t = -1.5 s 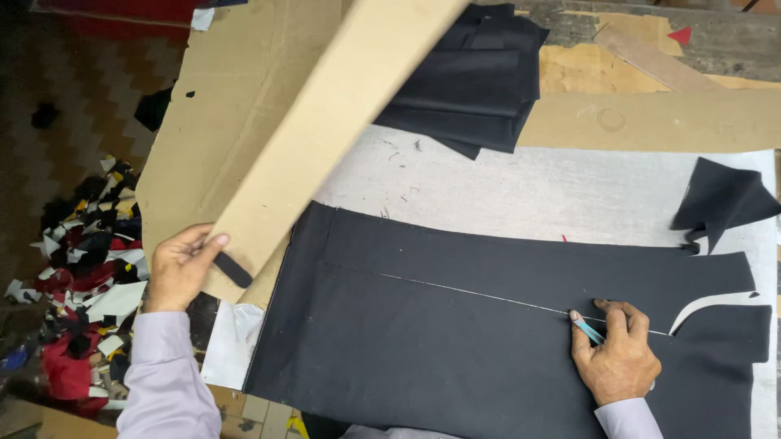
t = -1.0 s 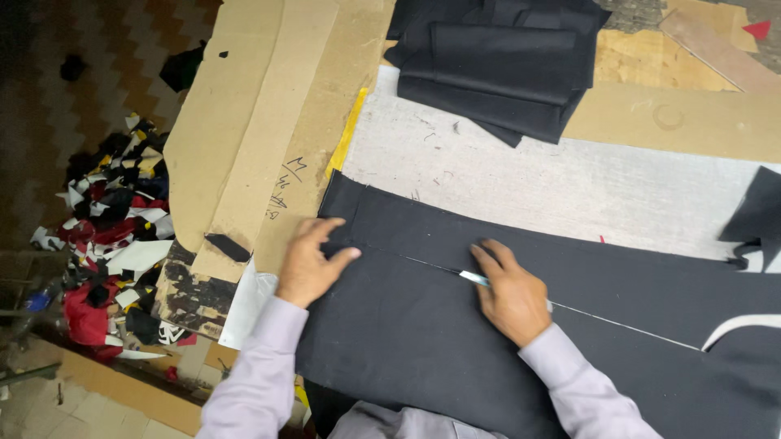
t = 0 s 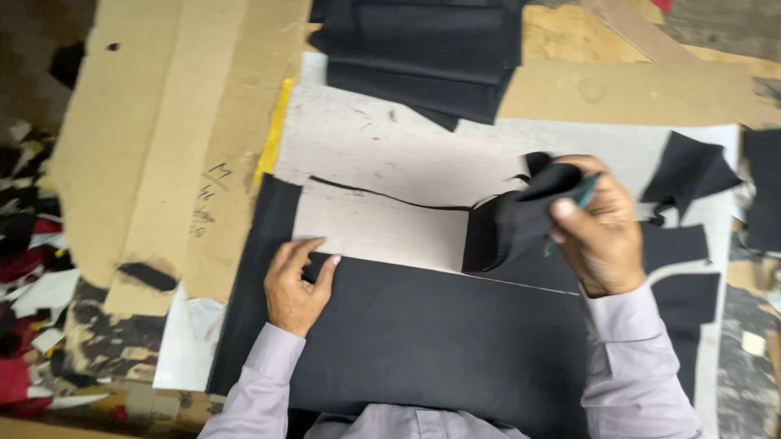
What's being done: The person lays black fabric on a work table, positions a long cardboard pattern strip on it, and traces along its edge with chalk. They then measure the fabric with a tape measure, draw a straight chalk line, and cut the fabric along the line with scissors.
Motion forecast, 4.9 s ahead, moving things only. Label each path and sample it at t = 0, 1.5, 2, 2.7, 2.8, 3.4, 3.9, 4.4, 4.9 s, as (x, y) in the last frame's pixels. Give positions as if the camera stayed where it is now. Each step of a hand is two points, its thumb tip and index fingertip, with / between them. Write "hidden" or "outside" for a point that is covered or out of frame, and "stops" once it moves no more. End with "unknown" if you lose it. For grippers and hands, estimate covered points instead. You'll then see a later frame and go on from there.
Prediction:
teal utility knife: (583, 195) (644, 277) (687, 260) (555, 299) (529, 326) (718, 190) (717, 285) (716, 370) (704, 356)
large black fabric sheet: (439, 335) (439, 335) (439, 335) (439, 335) (439, 335) (439, 335) (446, 318) (464, 333) (487, 349)
curved black fabric panel: (525, 226) (449, 62) stops
thin black fabric strip: (409, 202) (409, 202) (473, 283) (487, 269) (499, 294) (669, 229) hidden hidden hidden
small pointed black fabric scrap: (687, 173) (687, 173) (687, 173) (687, 173) (687, 173) (654, 168) hidden hidden hidden
left hand: (338, 257)/(322, 236) (510, 172)/(470, 90) (446, 298)/(443, 293) (458, 317)/(467, 305) (492, 319)/(505, 310) (337, 285)/(311, 260) (295, 272)/(255, 254) (294, 273)/(258, 258) (292, 253)/(257, 238)
right hand: (558, 204)/(560, 171) (638, 272)/(653, 263) (658, 240)/(684, 240) (522, 294)/(529, 293) (502, 324)/(514, 323) (678, 191)/(679, 187) outside (689, 350)/(711, 364) (704, 337)/(712, 352)

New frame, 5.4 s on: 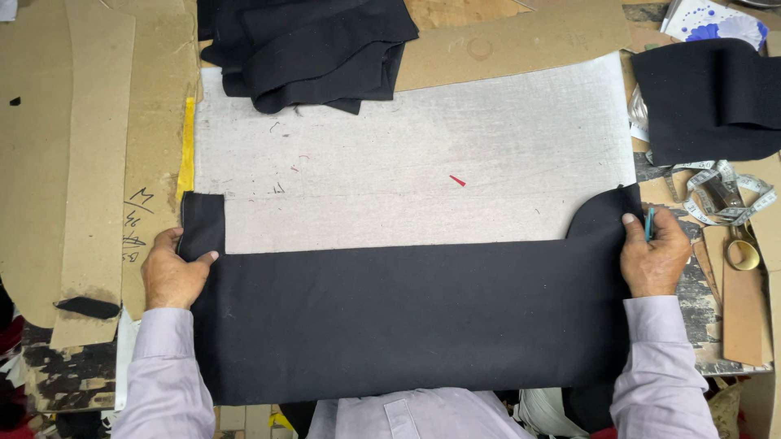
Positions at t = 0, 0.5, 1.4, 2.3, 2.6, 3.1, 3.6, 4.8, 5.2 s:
curved cardboard pattern with ring stain and white writing: (494, 49) (494, 49) (494, 49) (501, 46) (541, 174) (422, 294) (426, 272) (454, 242) (379, 240)
teal utility knife: (648, 223) (642, 216) (652, 171) stops
left hand: (217, 248)/(180, 226) (204, 226)/(187, 241) (262, 207)/(220, 194) (352, 258)/(321, 214) (350, 258)/(322, 215) (285, 254)/(261, 223) (312, 319)/(294, 268) (309, 295)/(299, 233) (244, 297)/(219, 246)
right hand: (627, 211)/(633, 207) (640, 197)/(640, 209) (547, 135)/(595, 94) (483, 58)/(468, 39) (574, 168)/(548, 145) (462, 291)/(455, 260) (566, 299)/(587, 266) (555, 264)/(577, 247) (504, 274)/(516, 253)

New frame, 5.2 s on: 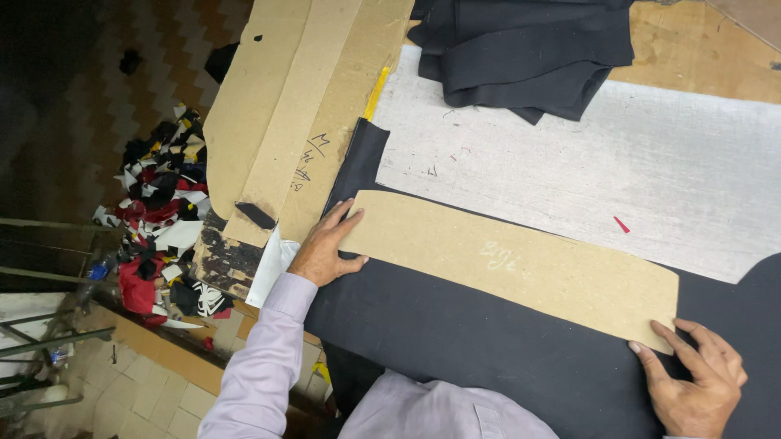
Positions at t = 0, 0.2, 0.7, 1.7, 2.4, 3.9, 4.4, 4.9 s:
curved cardboard pattern with ring stain and white writing: (506, 260) (504, 257) (487, 260) (491, 262) (500, 271) stops
teal utility knife: outside outside outside outside outside hidden (548, 212) (372, 200)
large black fabric sheet: (512, 335) (512, 335) (512, 335) (510, 352) stops
left hand: (366, 261)/(363, 209) (364, 263)/(356, 212) (360, 263)/(355, 220) (370, 273)/(360, 234) (374, 276)/(360, 241) (448, 275)/(403, 230) (447, 271)/(398, 225) (445, 270)/(398, 235)
right hand: (635, 349)/(660, 334) (630, 350)/(653, 335) (637, 350)/(658, 332) outside (644, 368)/(678, 344) outside (534, 201)/(523, 192) (362, 239)/(343, 238)

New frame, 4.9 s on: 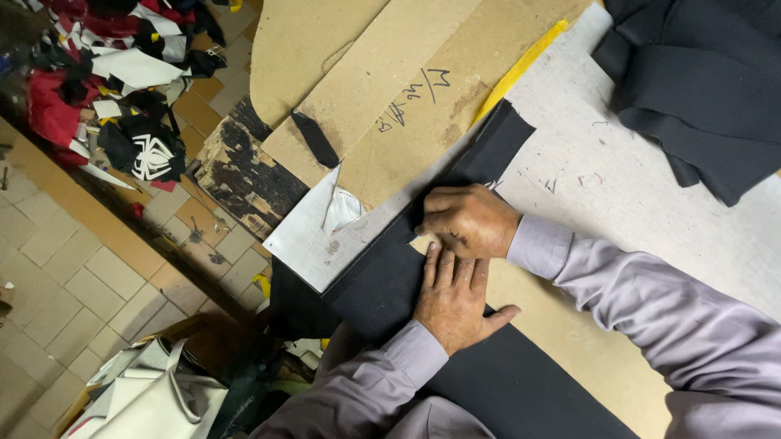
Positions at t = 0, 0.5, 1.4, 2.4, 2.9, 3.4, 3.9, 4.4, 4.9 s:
teal utility knife: (470, 195) (579, 137) (679, 370) (709, 438) outside outside (481, 320) (440, 281) (525, 354)
left hand: (517, 310)/(479, 247) (516, 311)/(483, 237) (502, 325)/(477, 244) outside/(710, 433) outside/(708, 431) (571, 363)/(611, 362) (431, 243)/(494, 240) (431, 238)/(500, 240) (427, 243)/(490, 239)
right hand: (442, 238)/(421, 229) (560, 156)/(552, 146) (666, 370)/(662, 348) outside/(734, 435) outside outside (486, 330)/(480, 314) (423, 279)/(414, 254) (516, 357)/(514, 327)

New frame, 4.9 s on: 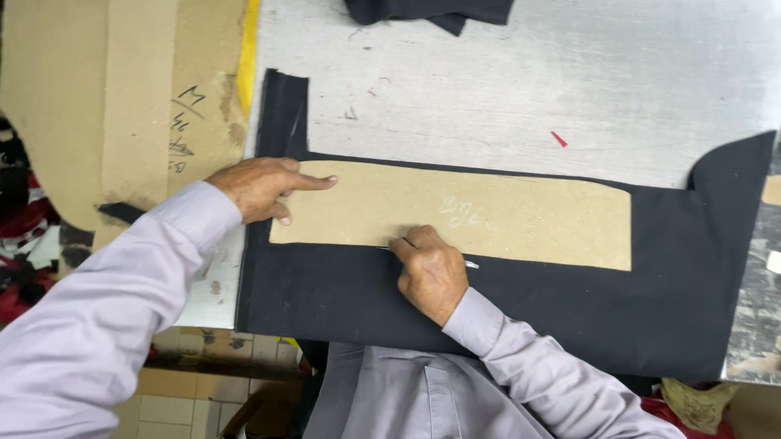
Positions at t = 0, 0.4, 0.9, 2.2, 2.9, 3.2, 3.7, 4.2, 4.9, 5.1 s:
curved cardboard pattern with ring stain and white writing: (454, 212) (454, 212) (446, 213) (117, 64) (164, 84) stops
teal utility knife: (427, 255) (616, 278) (693, 286) (626, 247) (628, 229) (605, 236) (632, 183) (628, 200) (629, 204) (641, 197)
long black fabric panel: hidden hidden hidden (468, 212) (468, 212) (458, 215) (463, 198) (456, 203) (460, 198) (460, 197)
left hand: (284, 224)/(336, 184) (284, 229)/(323, 192) (279, 229)/(299, 197) (160, 260)/(172, 227) (323, 212)/(312, 164) (323, 212)/(316, 152) (314, 188)/(306, 171) (312, 205)/(306, 160) (313, 190)/(305, 163) (316, 193)/(304, 169)
right hand: (412, 263)/(393, 241) (599, 279)/(579, 262) (674, 287)/(657, 273) (586, 243)/(627, 242) (585, 230)/(631, 225) (589, 227)/(607, 232) (601, 178)/(613, 181) (599, 196)/(614, 205) (598, 198)/(614, 204) (610, 193)/(630, 196)

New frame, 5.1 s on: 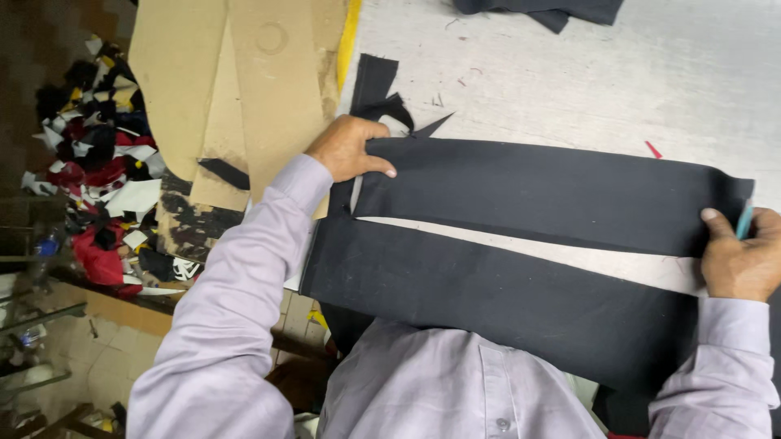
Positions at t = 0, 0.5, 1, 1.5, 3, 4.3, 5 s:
teal utility knife: (744, 221) (434, 234) (387, 219) (396, 226) (641, 169) outside (698, 147)
long black fabric panel: (543, 195) (548, 196) (539, 190) (545, 192) (463, 199) (589, 221) outside
thin black fabric strip with pointed ends: (427, 128) (427, 128) (427, 128) (427, 128) (427, 128) (634, 147) (580, 154)
left hand: (396, 174)/(388, 149) (400, 170)/(387, 148) (400, 166)/(388, 144) (402, 165)/(399, 131) (343, 199)/(346, 183) (513, 226)/(498, 210) outside
right hand: (707, 213)/(731, 219) (425, 237)/(411, 228) (380, 226)/(359, 206) (387, 233)/(370, 210) (615, 165)/(625, 156) outside (690, 138)/(704, 142)

